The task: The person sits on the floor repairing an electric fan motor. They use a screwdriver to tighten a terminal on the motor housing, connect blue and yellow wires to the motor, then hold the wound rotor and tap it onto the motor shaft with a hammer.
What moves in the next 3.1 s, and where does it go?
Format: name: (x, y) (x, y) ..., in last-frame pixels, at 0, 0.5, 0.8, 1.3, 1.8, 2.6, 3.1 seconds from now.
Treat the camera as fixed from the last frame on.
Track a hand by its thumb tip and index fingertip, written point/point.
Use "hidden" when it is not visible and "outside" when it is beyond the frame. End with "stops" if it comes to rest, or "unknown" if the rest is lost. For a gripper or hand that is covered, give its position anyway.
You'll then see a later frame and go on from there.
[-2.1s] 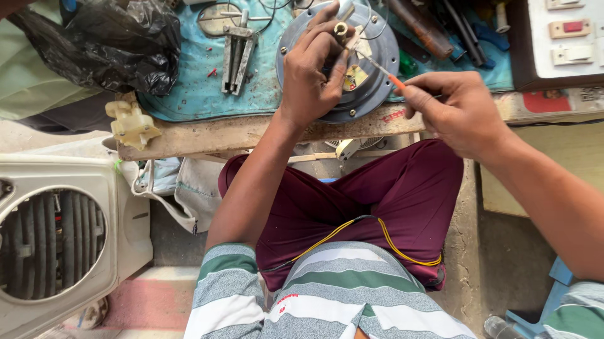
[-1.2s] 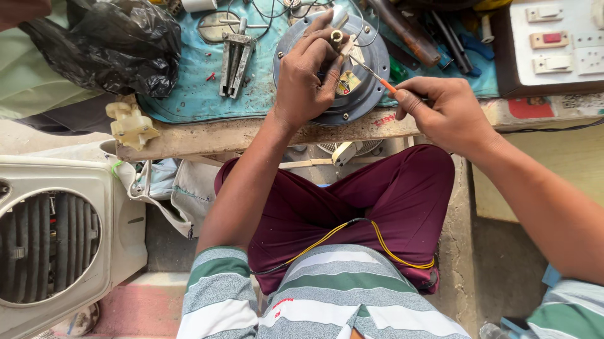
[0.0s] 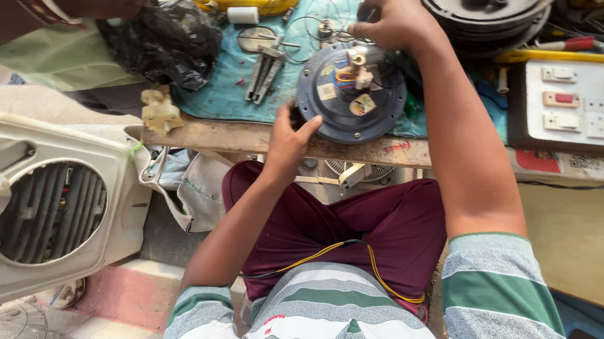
round grey fan motor: (351, 91) (363, 97) (349, 102) (354, 101) stops
yellow power cord with blue ends and white plug: (351, 241) (351, 241) (351, 241) (351, 241) (334, 262) (333, 310) (344, 316)
left hand: (319, 117)/(305, 99) (332, 46)/(332, 73) (342, 23)/(324, 59) (212, 259)/(202, 289) (194, 224)/(201, 223) (66, 250)/(86, 238) (90, 271)/(115, 260)
right hand: (352, 32)/(364, 15) (386, 35)/(409, 51) (408, 91)/(417, 110) (369, 251)/(378, 230) (379, 257)/(378, 253) outside outside

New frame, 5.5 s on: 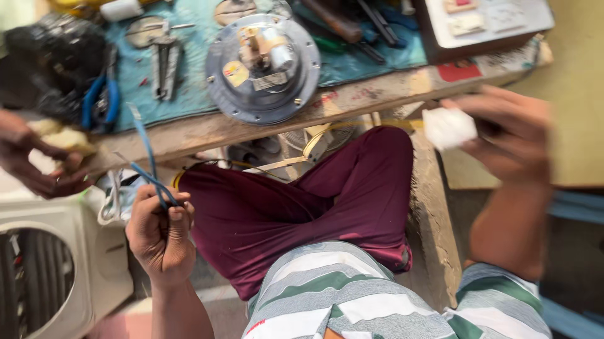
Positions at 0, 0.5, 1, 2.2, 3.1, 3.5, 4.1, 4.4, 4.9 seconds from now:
yellow power cord with blue ends and white plug: (307, 155) (282, 168) (282, 161) (254, 158) (248, 168) (247, 172) (254, 173) stops
long green-handled screwdriver: (325, 43) (325, 43) (325, 43) (396, 40) (346, 21) (354, 12) (364, 66) (350, 68) (332, 45)
left hand: (177, 207)/(178, 201) (223, 174)/(219, 169) (214, 170)/(211, 172) (221, 154)/(216, 157) (210, 169)/(203, 173) (202, 174)/(199, 176) (195, 179)/(193, 180) (188, 183)/(187, 183) (188, 185)/(187, 187)

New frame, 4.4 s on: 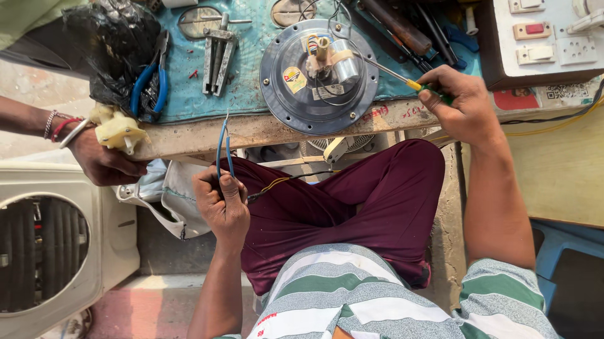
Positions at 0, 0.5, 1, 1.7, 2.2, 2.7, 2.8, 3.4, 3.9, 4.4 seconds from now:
round grey fan motor: (319, 77) (319, 77) (319, 77) (321, 75) (330, 66) (368, 101) (374, 106) (377, 115) (369, 117) (362, 117)
yellow power cord with blue ends and white plug: (297, 176) (294, 177) (293, 176) (285, 172) (283, 178) (305, 192) (313, 194) (360, 119) (350, 120) (348, 125)
long green-handled screwdriver: (407, 81) (395, 57) (356, 43) (338, 46) (360, 25) (408, 57) (415, 60) (414, 74) (404, 79) (398, 80)
left hand: (228, 178)/(225, 177) (227, 180)/(225, 182) (226, 180)/(228, 179) (238, 175)/(240, 171) (250, 139)/(250, 143) (301, 120)/(293, 129) (322, 123)/(309, 128) (352, 125)/(337, 126) (340, 128)/(328, 128) (342, 135)/(329, 134)
right hand: (421, 93)/(422, 87) (412, 68)/(416, 58) (375, 48)/(375, 37) (363, 44)/(373, 73) (401, 36)/(402, 71) (449, 62)/(444, 101) (456, 68)/(450, 106) (456, 81)/(452, 118) (447, 85)/(441, 119) (441, 85)/(437, 120)

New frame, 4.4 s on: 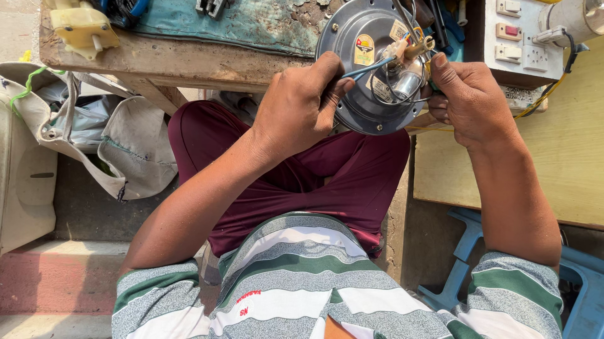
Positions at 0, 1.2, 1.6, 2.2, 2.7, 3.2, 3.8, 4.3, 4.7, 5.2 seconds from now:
round grey fan motor: (374, 67) (363, 73) (352, 74) stops
yellow power cord with blue ends and white plug: (359, 73) (348, 86) (337, 91) (335, 93) (334, 94) (332, 95) stops
long green-handled screwdriver: (414, 37) (401, 46) (388, 47) (385, 51) (382, 54) (380, 55) (378, 57) stops
left hand: (351, 82)/(338, 79) (342, 90)/(333, 88) (331, 95)/(324, 92) (325, 98)/(323, 96) (325, 99)/(322, 96) (327, 97)/(319, 97) (319, 101)/(317, 99) stops
right hand: (442, 57)/(428, 92) (427, 61)/(415, 97) (415, 63)/(407, 101) (412, 68)/(405, 105) (407, 68)/(402, 106) (404, 69)/(399, 104) (402, 70)/(397, 105) stops

